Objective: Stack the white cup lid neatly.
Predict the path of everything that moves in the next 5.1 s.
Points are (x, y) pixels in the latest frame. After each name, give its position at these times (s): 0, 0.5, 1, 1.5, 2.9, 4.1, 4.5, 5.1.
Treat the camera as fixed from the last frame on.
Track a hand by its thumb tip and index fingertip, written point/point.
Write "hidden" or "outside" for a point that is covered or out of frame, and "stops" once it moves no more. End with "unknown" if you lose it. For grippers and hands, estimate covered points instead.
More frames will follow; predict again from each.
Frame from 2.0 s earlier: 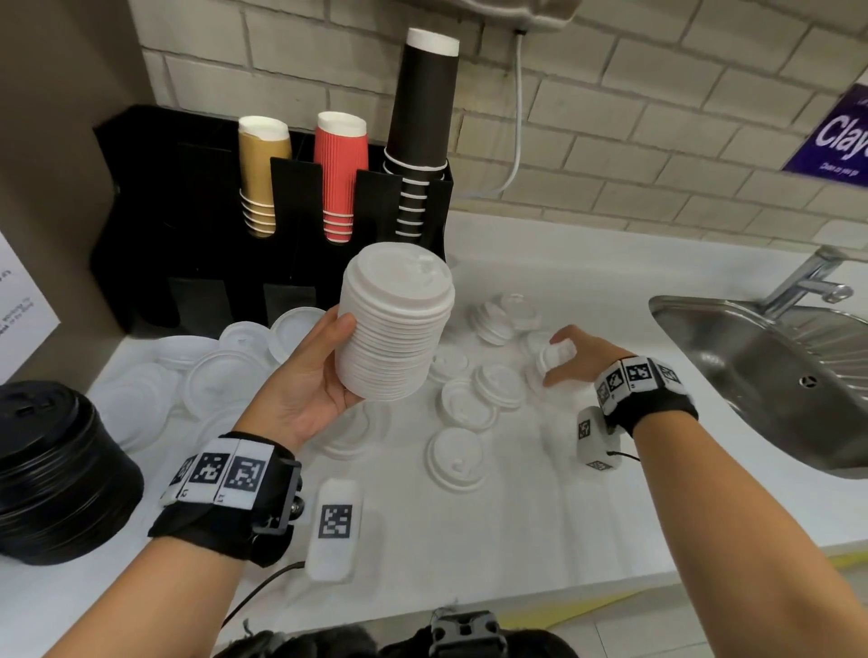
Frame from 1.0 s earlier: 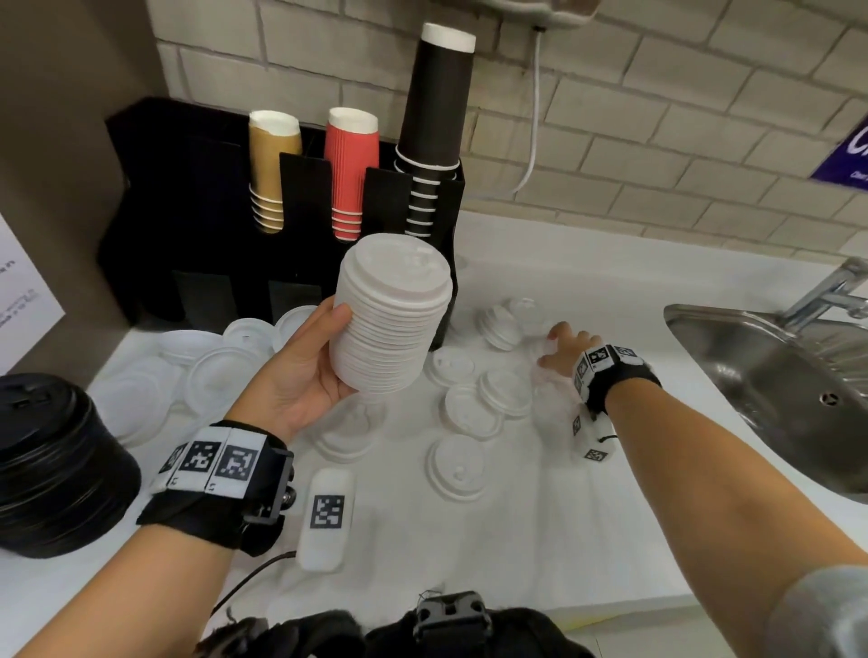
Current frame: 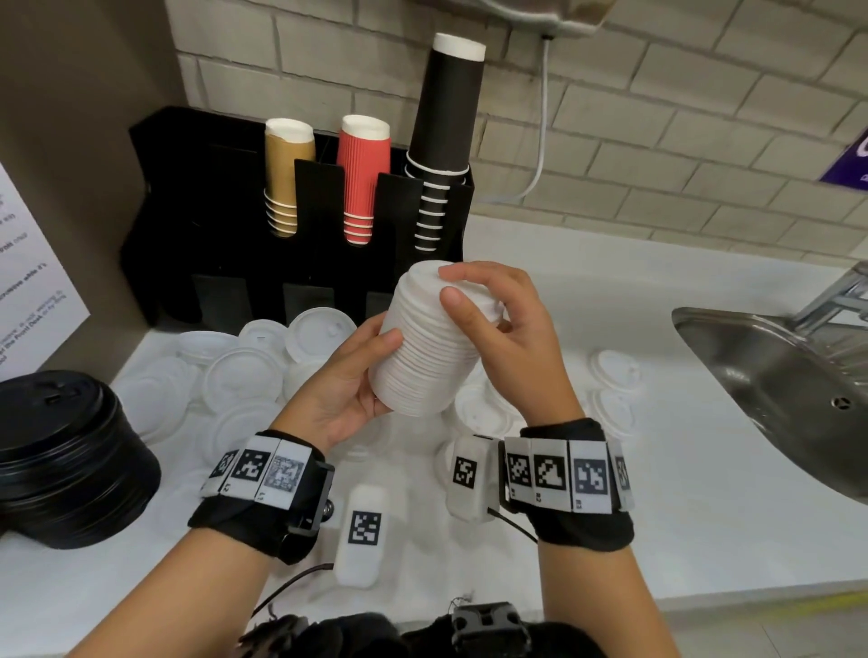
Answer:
tall stack of white lids: (430, 341) (441, 338) (447, 340) (436, 320) (423, 330) (382, 303) (371, 296) (401, 308)
white cup lid: (450, 288) (458, 283) (465, 283) (446, 266) (429, 279) hidden hidden hidden
white cup lid: hidden hidden hidden hidden (462, 255) (386, 249) (376, 243) (406, 254)
white cup lid: hidden hidden hidden hidden hidden (468, 316) (470, 325) (498, 254)
left hand: (394, 330)/(412, 311) (413, 332)/(424, 319) (415, 338)/(429, 322) (404, 315)/(419, 300) (388, 320)/(415, 316) (332, 293)/(360, 289) (335, 290)/(364, 283) (353, 296)/(384, 294)
right hand: (445, 295)/(444, 273) (462, 300)/(470, 285) (466, 304)/(489, 288) (552, 279)/(561, 277) (473, 239)/(458, 225) (458, 331)/(471, 305) (468, 347)/(459, 308) (488, 275)/(506, 229)

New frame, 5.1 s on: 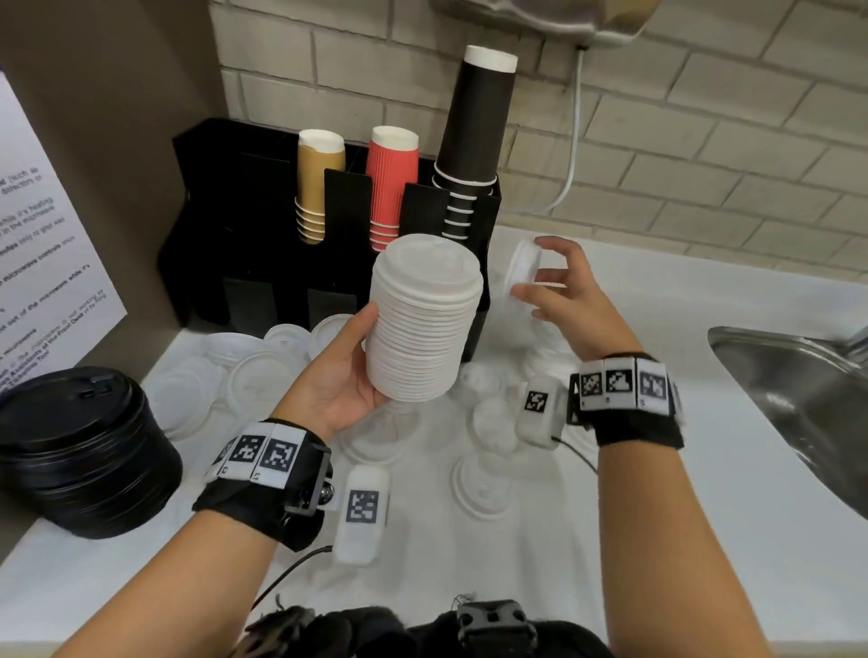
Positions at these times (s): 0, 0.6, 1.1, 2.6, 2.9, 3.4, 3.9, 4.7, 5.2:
tall stack of white lids: (422, 319) (443, 344) (444, 349) (412, 293) (420, 307) (440, 337) (442, 346) (427, 271) (401, 246)
white cup lid: (522, 267) (475, 285) (467, 292) (421, 243) (429, 255) (444, 284) hidden hidden hidden
white cup lid: hidden hidden hidden (545, 337) (545, 271) (490, 274) (469, 284) (441, 213) (412, 188)
left hand: (374, 305)/(405, 304) (405, 329)/(428, 333) (403, 330)/(425, 333) (376, 286)/(403, 279) (373, 294)/(401, 292) (414, 326)/(433, 328) (406, 334)/(426, 332) (381, 264)/(404, 268) (355, 241)/(379, 245)
right hand: (511, 288)/(532, 242) (472, 301)/(480, 252) (457, 307)/(451, 279) (533, 331)/(547, 311) (547, 249)/(546, 254) (503, 289)/(504, 252) (471, 295)/(466, 276) (542, 245)/(533, 236) (484, 310)/(497, 278)

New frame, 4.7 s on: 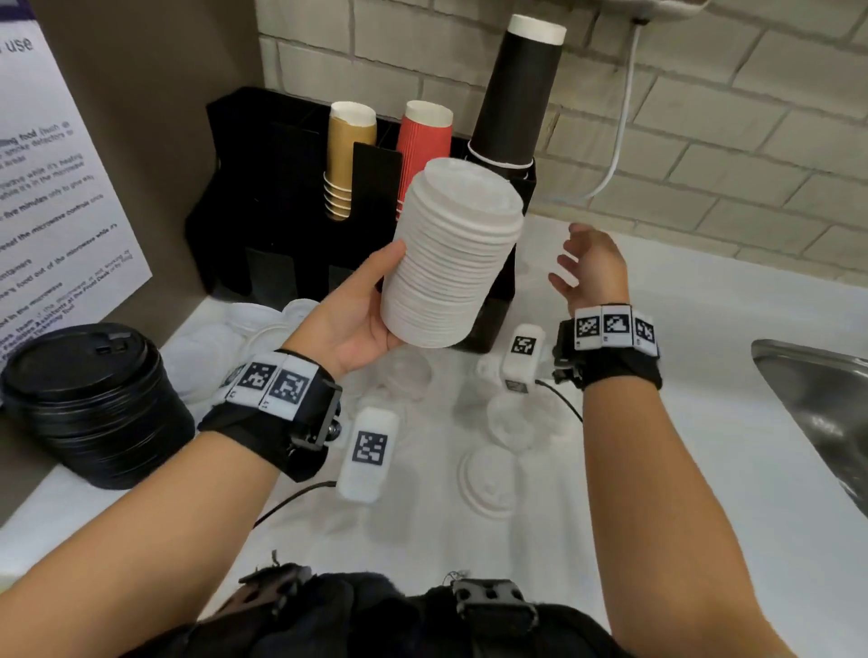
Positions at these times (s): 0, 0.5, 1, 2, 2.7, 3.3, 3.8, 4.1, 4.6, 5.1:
tall stack of white lids: (449, 254) (424, 226) (425, 228) (423, 257) (424, 260) (393, 234) (300, 199) (251, 184) (156, 126) (138, 116)
white cup lid: (468, 193) (440, 164) (440, 167) (439, 195) (440, 198) (405, 160) (296, 98) (237, 71) outside outside
small white lid: hidden hidden (518, 315) (515, 361) stops
left hand: (402, 242)/(425, 249) (376, 216)/(403, 223) (379, 218)/(405, 225) (374, 249)/(408, 248) (376, 251)/(407, 247) (348, 219)/(391, 219) (234, 184)/(306, 185) (166, 168)/(248, 174) (41, 107)/(157, 114) (24, 90)/(161, 110)
right hand: (575, 235)/(566, 225) (508, 301)/(525, 269) (523, 306)/(532, 290) (567, 320)/(541, 322) (594, 327)/(602, 316) (628, 222)/(598, 206) (323, 426)/(307, 358) (244, 437)/(223, 399) (286, 396)/(265, 354) (252, 403)/(196, 367)

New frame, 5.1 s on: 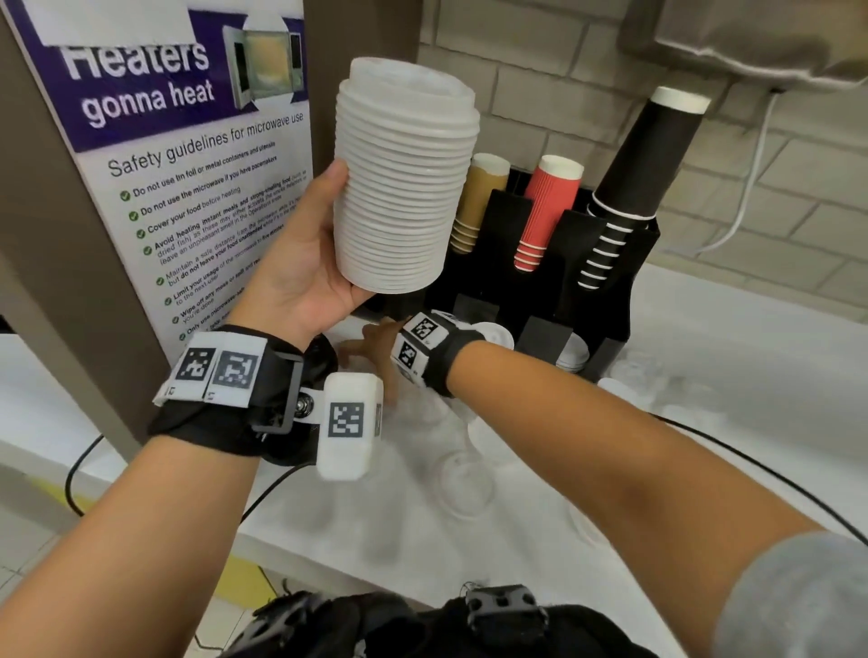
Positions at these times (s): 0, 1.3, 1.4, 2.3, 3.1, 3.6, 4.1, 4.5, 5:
tall stack of white lids: (401, 176) (467, 258) (454, 265) (359, 342) (355, 344) (350, 340) (339, 326) stops
white cup lid: (410, 83) (476, 188) (465, 196) (352, 282) (351, 288) (344, 294) (337, 301) stops
left hand: (363, 163)/(400, 169) (458, 270)/(441, 163) (452, 275)/(472, 188) (384, 280)/(363, 292) (390, 282)/(361, 322) (397, 274)/(382, 288) (467, 304)/(483, 307) (457, 309)/(475, 309) (456, 310)/(473, 311)
right hand: (382, 408)/(336, 370) (477, 322)/(490, 263) (462, 324)/(478, 267) (360, 395)/(378, 346) (373, 380)/(382, 349) (389, 348)/(403, 317) (573, 284)/(577, 289) (557, 343)/(568, 321) (567, 312)/(575, 310)

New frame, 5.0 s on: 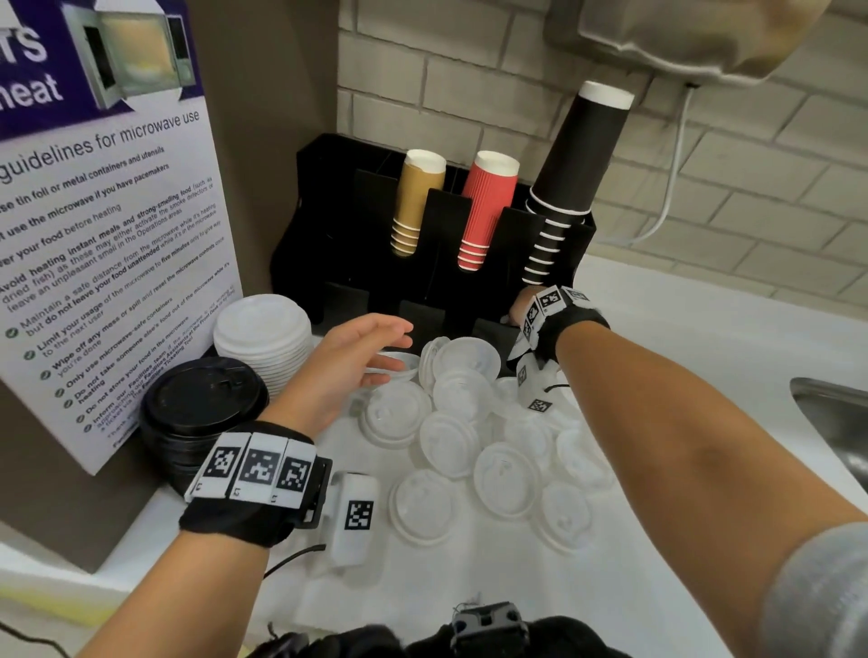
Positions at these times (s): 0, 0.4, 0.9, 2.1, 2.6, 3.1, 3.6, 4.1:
short stack of white lids: hidden (526, 274) (429, 350) (445, 358) (450, 363) (448, 359) (401, 345) (382, 364)
white cup lid: (448, 442) (448, 442) (448, 442) (448, 442) (448, 442) (448, 442) (442, 433) (468, 354)
left hand: (398, 323)/(416, 322) (417, 322)/(423, 302) (430, 331)/(438, 306) (440, 346)/(446, 307) (437, 325)/(447, 301) (445, 324)/(453, 302) (405, 304)/(405, 290) (375, 315)/(399, 317)
right hand: (513, 311)/(521, 307) (548, 255)/(556, 256) (442, 351)/(439, 314) (450, 365)/(454, 310) (429, 385)/(449, 312) (431, 378)/(448, 303) (429, 469)/(436, 400) (450, 378)/(468, 326)

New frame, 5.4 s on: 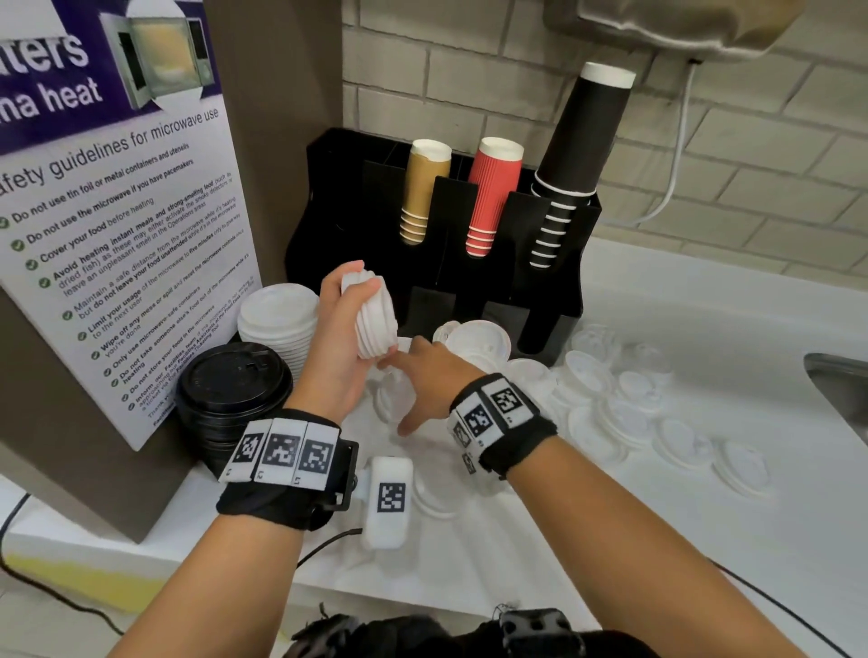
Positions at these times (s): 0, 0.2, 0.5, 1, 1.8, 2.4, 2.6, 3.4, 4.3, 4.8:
short stack of white lids: (372, 315) (371, 320) (370, 323) (410, 338) (380, 318) (374, 315) (394, 328) (428, 338) (398, 327) (377, 322)
white cup lid: (395, 395) (396, 396) (431, 341) (428, 335) hidden hidden hidden hidden hidden hidden
white cup lid: (479, 345) (479, 345) hidden hidden (457, 350) (428, 376) (424, 353) (447, 337) hidden hidden
white cup lid: hidden hidden (414, 392) (414, 392) (414, 392) (414, 392) (414, 392) (414, 392) (414, 392) (393, 394)
left hand: (372, 280)/(369, 264) (371, 283)/(371, 273) (375, 283)/(376, 272) (415, 296)/(427, 289) (383, 283)/(384, 272) (389, 285)/(375, 270) (411, 295)/(411, 291) (428, 298)/(437, 295) (404, 292)/(401, 282) (384, 286)/(377, 274)
right hand: (398, 435)/(380, 361) (407, 421)/(384, 370) (425, 353)/(426, 308) (428, 350)/(431, 294) (440, 319)/(424, 316) (439, 354)/(435, 355) (457, 353)/(439, 326) (440, 357)/(454, 300) (447, 310)/(435, 308) (403, 424)/(376, 369)

